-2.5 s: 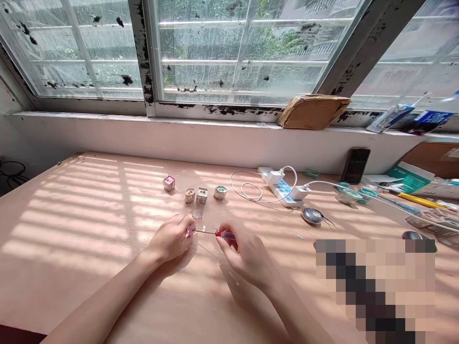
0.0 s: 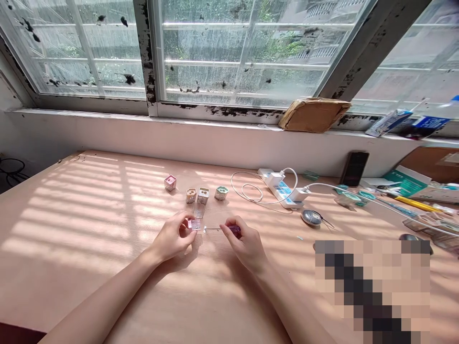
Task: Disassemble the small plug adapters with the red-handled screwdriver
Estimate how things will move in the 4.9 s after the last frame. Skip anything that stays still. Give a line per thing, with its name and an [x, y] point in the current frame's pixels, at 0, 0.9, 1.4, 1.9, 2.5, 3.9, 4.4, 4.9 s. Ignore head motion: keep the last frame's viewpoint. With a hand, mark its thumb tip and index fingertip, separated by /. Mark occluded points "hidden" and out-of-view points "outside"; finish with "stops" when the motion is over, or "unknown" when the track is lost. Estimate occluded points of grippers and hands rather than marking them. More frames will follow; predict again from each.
red-handled screwdriver: [225, 229] [233, 222] [235, 223] [233, 229] [234, 232] [234, 233] [235, 232] [248, 224]
pink sharpener-like adapter top: [194, 225] [193, 224] [201, 231] [205, 238] [209, 250] [210, 255] [211, 253] [201, 233]
left hand: [194, 231]/[196, 223] [193, 230]/[196, 221] [198, 237]/[203, 227] [202, 246]/[207, 229] [207, 257]/[215, 242] [208, 261]/[218, 251] [208, 258]/[217, 252] [199, 238]/[202, 235]
right hand: [222, 224]/[226, 231] [235, 212]/[238, 222] [241, 209]/[240, 225] [241, 210]/[237, 228] [243, 210]/[242, 232] [241, 208]/[241, 233] [244, 207]/[244, 231] [260, 204]/[257, 228]

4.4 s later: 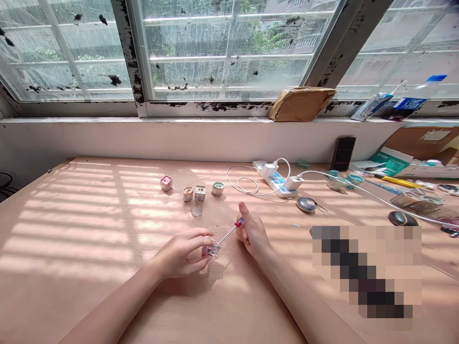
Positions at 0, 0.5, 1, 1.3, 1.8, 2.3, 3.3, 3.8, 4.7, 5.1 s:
red-handled screwdriver: [235, 226] [246, 217] [238, 218] [235, 220] [234, 220] [231, 221] [233, 220] [240, 214] [250, 233] [248, 240]
pink sharpener-like adapter top: [212, 250] [201, 230] [199, 229] [200, 230] [201, 231] [204, 234] [201, 233] [199, 231] [198, 226] [200, 224]
left hand: [209, 255]/[217, 248] [199, 236]/[202, 233] [199, 234]/[201, 229] [200, 234]/[201, 230] [200, 235]/[202, 231] [203, 239]/[204, 235] [200, 237]/[203, 233] [199, 236]/[200, 232] [197, 231]/[199, 225] [202, 230]/[200, 226]
right hand: [241, 201]/[243, 225] [256, 196]/[255, 220] [247, 203]/[245, 217] [242, 204]/[242, 218] [241, 205]/[242, 219] [238, 207]/[239, 220] [239, 206]/[240, 221] [248, 201]/[247, 212] [251, 235]/[249, 231] [252, 240]/[246, 240]

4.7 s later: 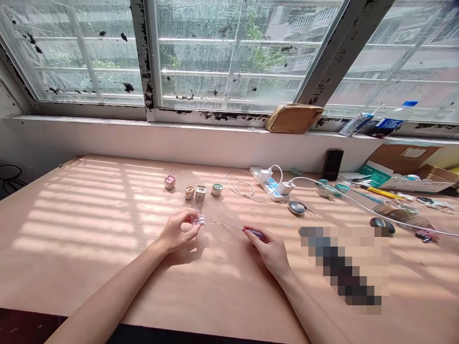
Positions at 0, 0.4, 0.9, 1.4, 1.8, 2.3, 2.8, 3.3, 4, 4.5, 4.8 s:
red-handled screwdriver: [245, 229] [243, 236] [238, 237] [236, 236] [236, 236] [236, 236] [236, 236] [236, 236] [249, 198] [238, 215] [233, 218]
pink sharpener-like adapter top: [199, 220] [200, 218] [214, 215] [215, 217] [214, 217] [215, 217] [215, 218] [215, 217] [203, 221] [205, 230] [206, 233]
left hand: [198, 224]/[200, 219] [202, 223]/[200, 220] [221, 217]/[215, 214] [222, 218]/[215, 216] [221, 218]/[214, 216] [221, 219]/[215, 217] [220, 220]/[216, 218] [220, 219]/[215, 217] [201, 226]/[204, 223] [203, 235]/[208, 232] [204, 238]/[208, 234]
right hand: [245, 230]/[244, 228] [247, 236]/[241, 237] [243, 238]/[237, 240] [241, 237]/[234, 239] [240, 237]/[234, 239] [241, 237]/[235, 239] [241, 236]/[235, 239] [241, 236]/[235, 240] [248, 200]/[249, 199] [242, 208]/[241, 212] [234, 212]/[235, 217]

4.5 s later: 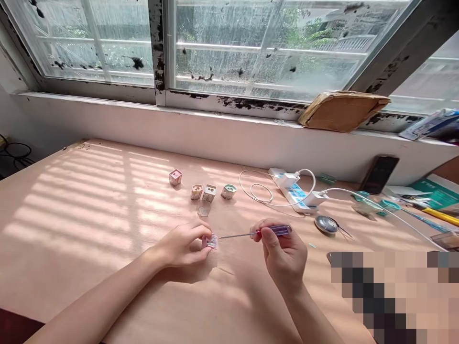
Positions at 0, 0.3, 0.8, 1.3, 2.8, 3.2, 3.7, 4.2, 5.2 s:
red-handled screwdriver: [256, 233] [249, 237] [244, 238] [235, 240] [249, 226] [250, 219] [256, 216] [258, 216] [272, 214]
pink sharpener-like adapter top: [210, 242] [212, 246] [211, 249] [207, 241] [204, 233] [194, 197] [204, 201] [205, 202] [215, 210]
clear casing of pink adapter: [204, 208] [204, 208] [204, 208] [204, 208] [204, 208] [204, 208] [204, 208] [203, 210] [213, 217]
left hand: [207, 247]/[214, 244] [209, 251]/[214, 247] [209, 255]/[214, 250] [207, 246]/[211, 236] [204, 238]/[206, 227] [203, 205]/[197, 195] [211, 206]/[203, 199] [212, 211]/[207, 196] [214, 219]/[213, 203]
right hand: [263, 226]/[260, 229] [252, 230]/[251, 234] [243, 234]/[243, 237] [231, 236]/[243, 246] [251, 223]/[254, 231] [252, 214]/[252, 221] [259, 211]/[257, 218] [261, 211]/[259, 218] [272, 208]/[272, 216]

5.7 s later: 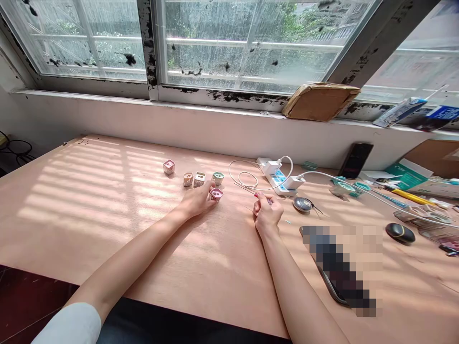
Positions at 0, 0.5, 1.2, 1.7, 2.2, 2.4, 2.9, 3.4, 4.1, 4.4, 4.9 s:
red-handled screwdriver: [256, 195] [261, 195] [260, 195] [261, 196] [261, 196] [260, 197] [260, 196] [260, 196] [260, 195] [255, 199] [247, 199]
pink sharpener-like adapter top: [216, 194] [230, 184] stops
clear casing of pink adapter: [215, 199] [228, 189] stops
left hand: [215, 201]/[215, 188] [214, 203]/[213, 193] [188, 196]/[191, 195] [199, 220]/[200, 200] [196, 219]/[199, 202] [199, 230]/[202, 206] [195, 263]/[204, 213] [199, 243]/[204, 212] [191, 198]/[181, 210] stops
right hand: [258, 190]/[259, 197] [262, 191]/[263, 197] [261, 191]/[262, 197] [263, 191]/[264, 198] [262, 192]/[264, 198] [262, 192]/[264, 198] [262, 191]/[263, 198] [262, 192]/[264, 199] [262, 191]/[263, 197] [258, 195]/[260, 200] [249, 193]/[249, 201]

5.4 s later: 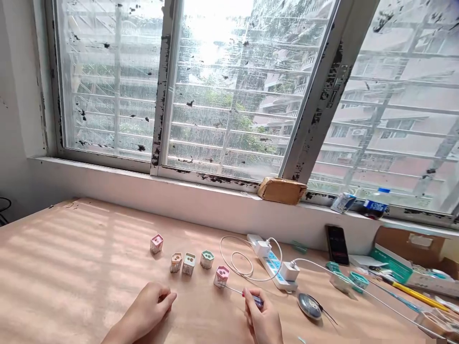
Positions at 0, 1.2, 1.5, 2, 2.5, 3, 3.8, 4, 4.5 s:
red-handled screwdriver: [244, 294] [243, 289] [243, 290] [242, 290] [241, 301] [215, 324] [219, 314] stops
orange sharpener-like adapter top: [176, 259] [176, 259] [176, 259] [172, 266] [194, 306] [197, 315] [208, 308] [207, 303] [204, 319]
clear casing of orange adapter: [175, 267] [175, 267] [175, 267] [171, 274] [183, 310] [185, 315] [180, 295] [176, 288] [165, 283]
left hand: [177, 292]/[163, 312] [172, 276]/[168, 274] [174, 271]/[167, 247] [173, 278]/[168, 270] [185, 324]/[190, 300] [180, 321]/[194, 303] [177, 298]/[182, 278] [176, 291]/[180, 270] [172, 287]/[165, 272]
right hand: [242, 287]/[244, 297] [242, 284]/[244, 290] [241, 283]/[244, 290] [240, 284]/[242, 290] [232, 295]/[229, 300] [200, 324]/[199, 307] [211, 316]/[210, 308] [212, 313]/[212, 298] [210, 313]/[217, 331]

